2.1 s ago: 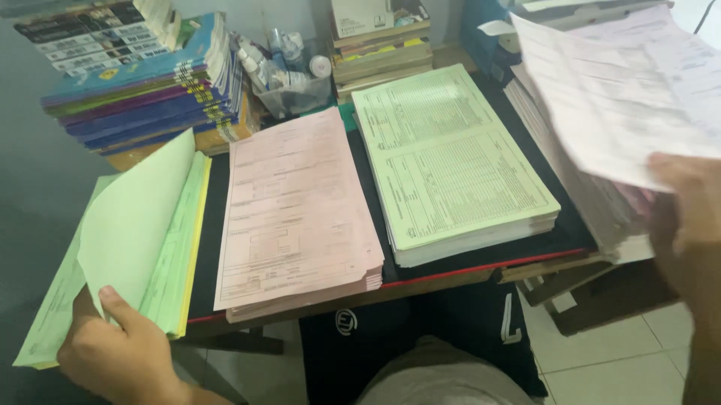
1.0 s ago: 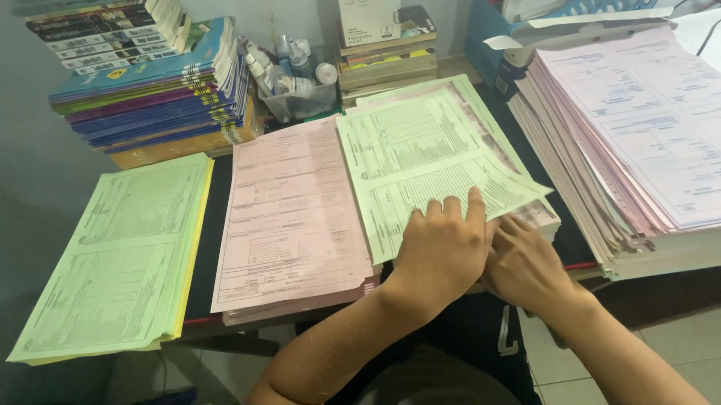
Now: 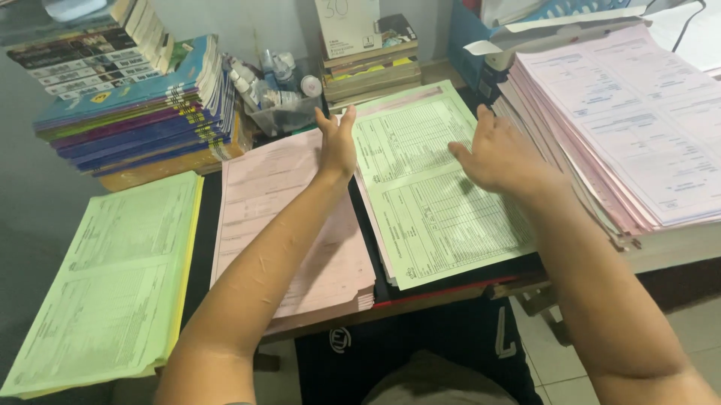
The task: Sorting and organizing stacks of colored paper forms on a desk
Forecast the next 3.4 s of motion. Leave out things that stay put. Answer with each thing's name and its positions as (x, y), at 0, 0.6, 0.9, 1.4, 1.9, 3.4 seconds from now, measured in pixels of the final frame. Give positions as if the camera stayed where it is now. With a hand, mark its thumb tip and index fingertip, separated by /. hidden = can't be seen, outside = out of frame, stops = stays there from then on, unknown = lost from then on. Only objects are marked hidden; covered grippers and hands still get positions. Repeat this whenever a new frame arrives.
green form with tables: (434, 180) (432, 183) (445, 179) (437, 167) (430, 164) (430, 164)
pale pink printed form: (400, 101) (416, 97) (421, 98) hidden hidden hidden
left hand: (350, 107)/(314, 110) (386, 91)/(371, 91) (391, 92)/(379, 98) (384, 97)/(371, 78) (93, 19)/(64, 22) (110, 10)/outside
right hand: (450, 145)/(484, 105) (445, 225)/(463, 173) (441, 258)/(441, 241) (430, 228)/(439, 215) (427, 229)/(446, 207) (431, 233)/(450, 208)

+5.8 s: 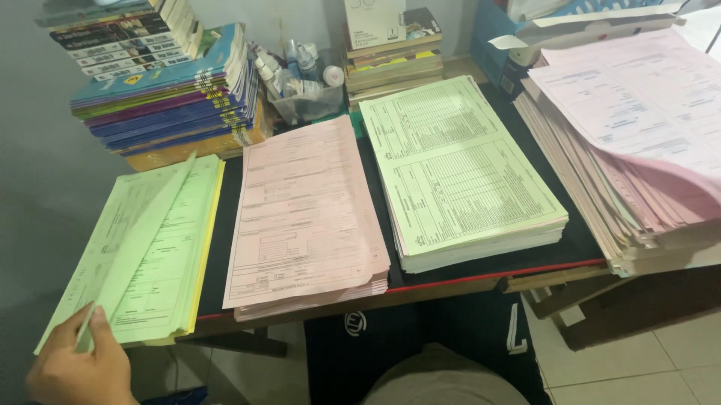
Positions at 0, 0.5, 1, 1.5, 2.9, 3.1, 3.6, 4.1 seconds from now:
green form with tables: (130, 242) (172, 214) (256, 159) (438, 190) (457, 249) (448, 237) (501, 189) (429, 175)
pale pink form with four panels: hidden (627, 117) (587, 168) (530, 194) (505, 192) (529, 180) (621, 136) (483, 107)

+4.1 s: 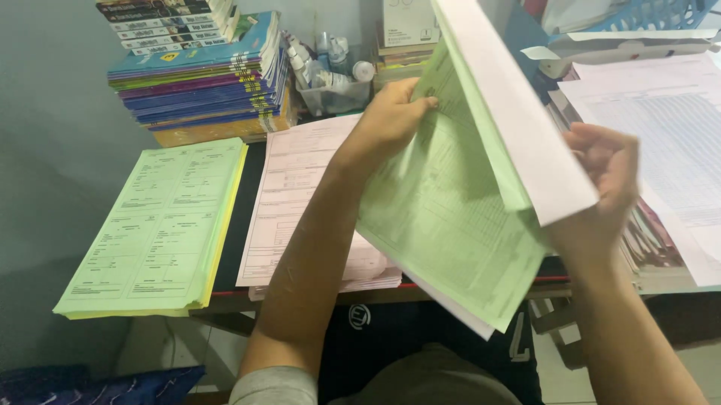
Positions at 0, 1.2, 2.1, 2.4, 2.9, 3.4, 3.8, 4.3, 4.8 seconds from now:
green form with tables: (462, 180) (518, 100) (518, 96) (511, 87) (473, 145) (472, 154) stops
left hand: (434, 96)/(446, 100) (437, 60)/(418, 59) (426, 72)/(424, 69) (416, 67)/(411, 70) (409, 127)/(400, 136) (406, 108)/(383, 99) (421, 114)/(387, 96) (409, 103)/(385, 92) (398, 110)/(367, 110)
right hand: (525, 169)/(577, 133) (607, 90)/(639, 93) (600, 103)/(618, 96) (617, 87)/(625, 75) (536, 133)/(542, 129) (530, 122)/(545, 110) (514, 94)/(517, 102) (497, 94)/(529, 87) (521, 235)/(530, 227)

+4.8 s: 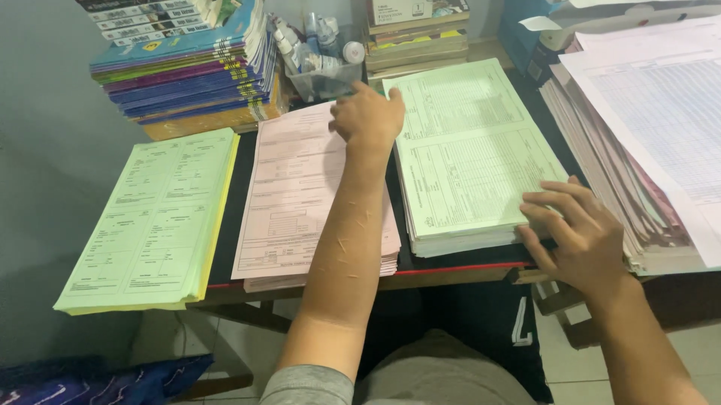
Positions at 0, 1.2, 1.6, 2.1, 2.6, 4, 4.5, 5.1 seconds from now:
green form with four panels: (149, 209) (149, 209) (149, 209) (149, 209) (149, 209) (151, 207) (160, 210) (224, 94)
pale pink form with dense grid: (670, 118) (670, 118) (670, 118) (670, 118) (670, 118) hidden hidden (617, 146)
left hand: (392, 92)/(360, 93) (402, 69)/(393, 62) (392, 66)/(394, 67) (381, 64)/(369, 58) (377, 102)/(383, 110) (153, 279)/(125, 263) (132, 279)/(128, 280) (248, 185)/(254, 189)
right hand: (520, 219)/(529, 210) (519, 220)/(553, 177) (506, 225)/(542, 168) (508, 225)/(540, 167) (506, 226)/(535, 172) unknown

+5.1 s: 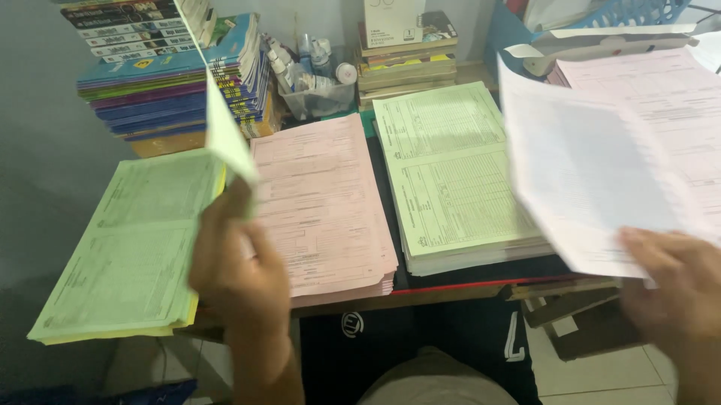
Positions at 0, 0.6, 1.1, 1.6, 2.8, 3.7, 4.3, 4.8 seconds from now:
green form with four panels: (220, 118) (420, 201) (442, 221) (441, 253) (572, 83) (548, 84) (512, 87) (494, 86)
pale pink form with dense grid: (597, 169) (501, 172) (506, 190) (499, 212) hidden hidden hidden (465, 215)
left hand: (244, 209)/(250, 214) (486, 260)/(495, 238) (455, 325)/(424, 272) (347, 255)/(381, 244) (485, 91)/(454, 18) (445, 67)/(433, 55) (437, 83)/(437, 52) (418, 82)/(421, 81)
right hand: (627, 254)/(626, 230) (487, 271)/(481, 264) (498, 304)/(521, 299) (488, 343)/(486, 332) (659, 131)/(652, 159) (628, 62)/(679, 63) (575, 131)/(586, 115) (563, 115)/(568, 101)

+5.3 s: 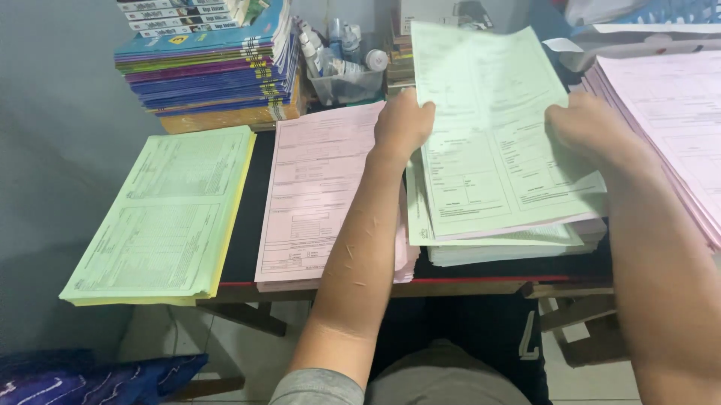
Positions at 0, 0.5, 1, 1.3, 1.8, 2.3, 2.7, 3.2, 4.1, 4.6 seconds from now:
green form with four panels: (493, 129) (485, 150) stops
pale pink form with dense grid: (530, 226) (522, 236) (531, 239) (523, 240) hidden hidden hidden hidden hidden hidden
left hand: (424, 104)/(418, 113) (430, 98)/(404, 88) (438, 100)/(408, 98) (432, 92)/(396, 89) (434, 93)/(402, 86) (412, 105)/(382, 109) (410, 111)/(398, 108) (424, 76)/(414, 74) (427, 83)/(424, 81) (417, 71)/(419, 74)
right hand: (562, 116)/(550, 123) (554, 135)/(569, 147) (528, 104)/(551, 105) (525, 106)/(554, 103) (511, 225)/(526, 200) (498, 248)/(525, 212) (502, 243)/(526, 213) (503, 241)/(541, 202) (526, 242)/(566, 176) (524, 246)/(582, 165)

